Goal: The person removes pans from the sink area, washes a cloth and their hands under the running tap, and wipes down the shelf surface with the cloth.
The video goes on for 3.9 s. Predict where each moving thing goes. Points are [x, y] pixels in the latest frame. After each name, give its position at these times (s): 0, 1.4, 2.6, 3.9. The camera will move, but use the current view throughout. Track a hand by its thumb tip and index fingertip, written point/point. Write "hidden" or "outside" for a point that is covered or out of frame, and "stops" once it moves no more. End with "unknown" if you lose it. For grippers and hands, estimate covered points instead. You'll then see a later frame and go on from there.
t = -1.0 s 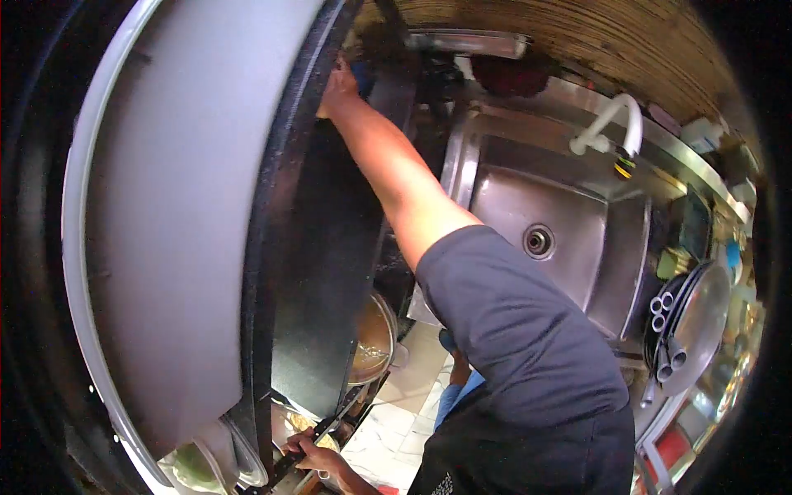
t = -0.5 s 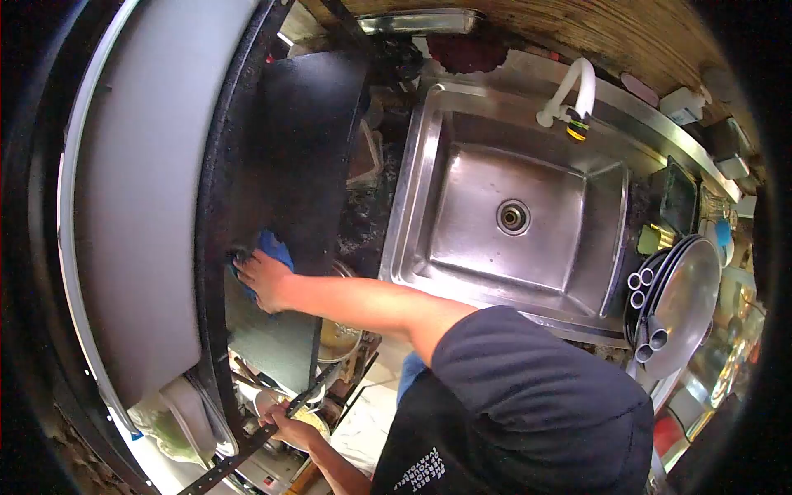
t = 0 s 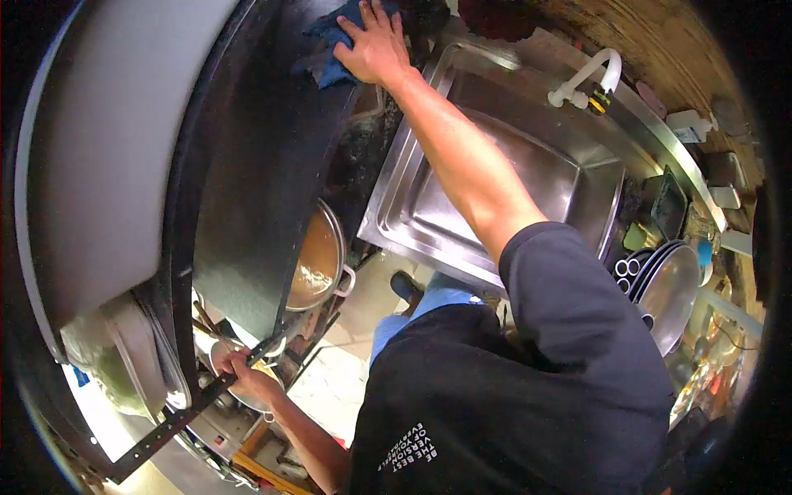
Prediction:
blue cloth: [339, 45] [295, 211] [392, 285] [248, 299]
left hand: [236, 357]/[236, 365] [268, 392]/[256, 389] [349, 370]/[343, 364] [140, 434]/[80, 452]
right hand: [336, 51]/[341, 21] [311, 211]/[303, 192] [431, 285]/[382, 263] [243, 330]/[203, 296]

